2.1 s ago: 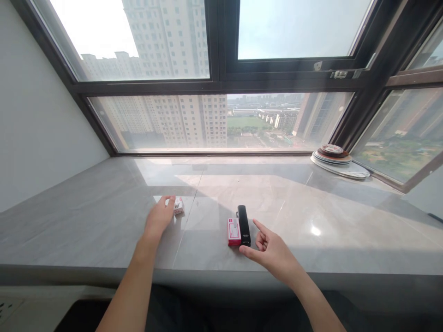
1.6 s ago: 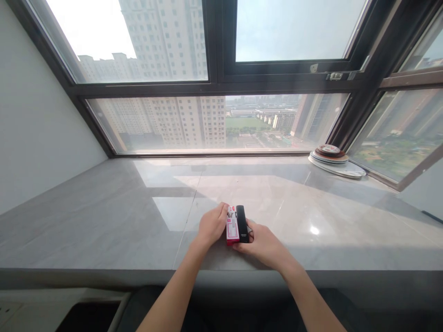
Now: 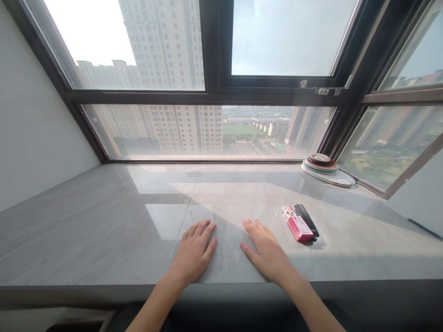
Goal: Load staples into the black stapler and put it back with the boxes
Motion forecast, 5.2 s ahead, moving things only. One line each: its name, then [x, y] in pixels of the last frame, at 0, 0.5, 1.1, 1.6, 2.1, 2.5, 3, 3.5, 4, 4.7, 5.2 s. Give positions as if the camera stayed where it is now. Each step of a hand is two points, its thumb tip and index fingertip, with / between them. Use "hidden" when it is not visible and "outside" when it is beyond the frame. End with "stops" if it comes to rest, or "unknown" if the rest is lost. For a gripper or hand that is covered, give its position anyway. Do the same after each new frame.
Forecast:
black stapler: [307, 220] [307, 220] [307, 220] [307, 220] [307, 220] [307, 220] [307, 220] [307, 220] [261, 225] [245, 230] [246, 229]
small white patterned box: [287, 213] [287, 213] [287, 213] [287, 213] [287, 213] [287, 213] [287, 213] [287, 213] [249, 214] [210, 208] [210, 208]
pink staple box: [300, 227] [300, 227] [300, 227] [300, 227] [300, 227] [300, 227] [300, 227] [300, 227] [253, 229] [202, 222] [176, 217]

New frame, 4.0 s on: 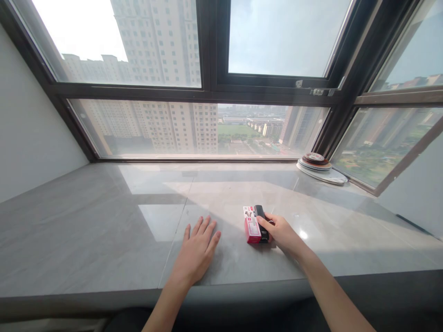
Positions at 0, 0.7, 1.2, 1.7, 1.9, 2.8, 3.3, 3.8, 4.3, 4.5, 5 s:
black stapler: [262, 223] [245, 229] [246, 228] [246, 232] [247, 234] [240, 230] [246, 232] stops
small white patterned box: [249, 212] [211, 206] stops
pink staple box: [253, 228] [201, 222] [173, 217] [162, 236] stops
pink staple box: hidden [209, 233] [209, 233] [210, 229] [209, 224] [226, 250] [226, 252] [232, 252] [220, 255] [218, 256] [231, 253]
left hand: [218, 235]/[219, 222] [206, 221]/[196, 209] [180, 218]/[172, 211] [214, 229]/[212, 219] [212, 232]/[208, 220] [220, 263]/[222, 243] [219, 261]/[221, 249] [219, 265]/[220, 248] [220, 264]/[222, 245] [218, 264]/[221, 244] [209, 245]/[206, 259]
right hand: [259, 217]/[256, 223] [246, 222]/[246, 216] [246, 221]/[247, 213] [242, 225]/[244, 216] [242, 227]/[244, 218] [260, 208]/[251, 210] [239, 246]/[241, 260] [245, 242]/[249, 247] [217, 233]/[218, 236] [217, 239]/[217, 245] [249, 245]/[255, 258]

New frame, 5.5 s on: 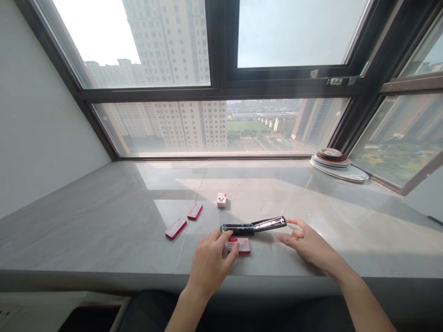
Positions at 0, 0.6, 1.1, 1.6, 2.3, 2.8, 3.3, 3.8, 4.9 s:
black stapler: [253, 227] [233, 225] [237, 222] [238, 222] [246, 226] [187, 221] [178, 220] stops
small white patterned box: [221, 200] [221, 200] [221, 200] [221, 200] [223, 203] [178, 211] [171, 209] [172, 210] [175, 210]
pink staple box: [176, 228] [176, 228] [177, 228] hidden hidden hidden hidden hidden [159, 228]
pink staple box: [195, 211] [195, 211] [195, 211] [198, 211] [214, 204] hidden hidden hidden [167, 210]
pink staple box: [239, 246] [238, 245] [186, 236] hidden hidden hidden hidden hidden [169, 229]
left hand: [235, 243]/[235, 234] [241, 249]/[237, 241] [189, 236]/[185, 235] [204, 226]/[201, 208] [225, 215]/[228, 205] [180, 223]/[185, 212] [170, 221]/[178, 210] [172, 222]/[179, 208] [234, 236]/[232, 218]
right hand: [280, 235]/[283, 226] [229, 229]/[234, 225] [235, 224]/[241, 222] [237, 224]/[241, 221] [243, 222]/[240, 224] [186, 223]/[186, 222] [177, 222]/[178, 224] [180, 221]/[179, 222] unknown

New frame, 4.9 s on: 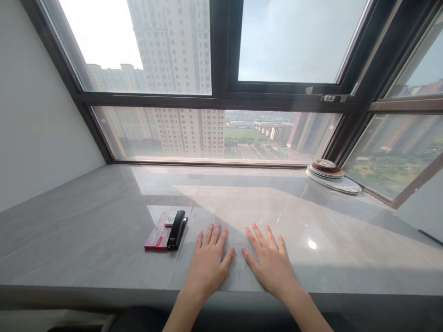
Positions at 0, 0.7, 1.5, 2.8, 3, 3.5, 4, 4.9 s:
black stapler: [177, 230] [177, 230] [177, 230] [235, 227] [235, 222] [249, 225] stops
pink staple box: [163, 240] [163, 240] [163, 240] [163, 240] [163, 240] [163, 240] [177, 247] [249, 250]
left hand: [232, 249]/[230, 229] [233, 252]/[231, 231] [234, 252]/[231, 230] [236, 258]/[239, 238] [236, 255]/[236, 234] [233, 250]/[232, 231] [177, 250]/[179, 237] [238, 260]/[240, 241]

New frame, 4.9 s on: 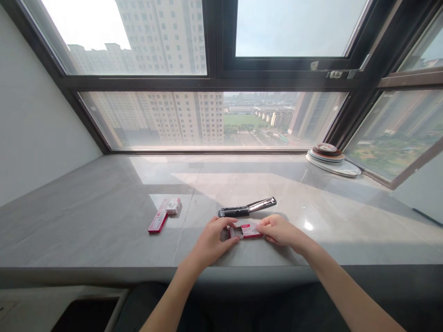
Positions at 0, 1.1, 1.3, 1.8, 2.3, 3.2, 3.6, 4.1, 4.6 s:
black stapler: [247, 208] [247, 208] [247, 208] [246, 208] [236, 211] [247, 210] [244, 210] [230, 211] [256, 215]
pink staple box: [248, 231] [247, 233] [242, 233] [242, 234] [242, 234] [242, 234] [242, 234] [242, 234] [226, 236]
silver strip of staples: hidden [239, 227] [239, 227] [233, 227] [224, 208] hidden hidden hidden hidden
left hand: [237, 239]/[239, 223] [231, 225]/[234, 224] [228, 223]/[230, 224] [228, 220]/[226, 212] [227, 219]/[225, 211] [228, 220]/[225, 212] [228, 220]/[226, 212] [227, 218]/[225, 210] [228, 242]/[249, 229]
right hand: [256, 227]/[267, 238] [253, 237]/[250, 229] [244, 240]/[241, 226] [234, 230]/[233, 230] [232, 210]/[231, 211] [256, 216]/[258, 220] [254, 199]/[253, 195] [232, 213]/[231, 210] [254, 211]/[255, 219]

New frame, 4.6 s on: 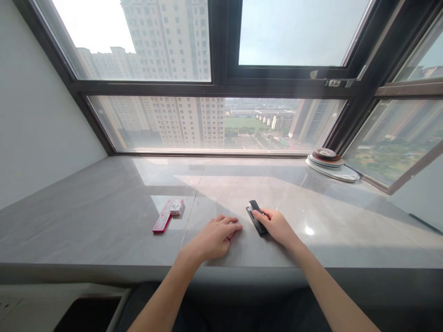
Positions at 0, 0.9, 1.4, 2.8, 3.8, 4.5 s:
black stapler: [258, 218] [242, 223] stops
small white patterned box: [177, 207] [177, 207] [177, 207] [177, 207] [232, 213] [233, 214]
pink staple box: [162, 222] [164, 222] [214, 228] [234, 232] hidden hidden
pink staple box: [169, 207] [169, 207] [169, 207] [224, 228] [234, 231] [234, 232]
left hand: [231, 243]/[250, 231] [172, 223]/[162, 215] [219, 240]/[213, 222] [226, 241]/[227, 222] [229, 207]/[227, 214] [228, 209]/[231, 217]
right hand: [256, 213]/[256, 221] [243, 220]/[243, 218] [243, 219]/[244, 218] [243, 222]/[243, 221] [238, 248]/[238, 225] [237, 249]/[238, 228]

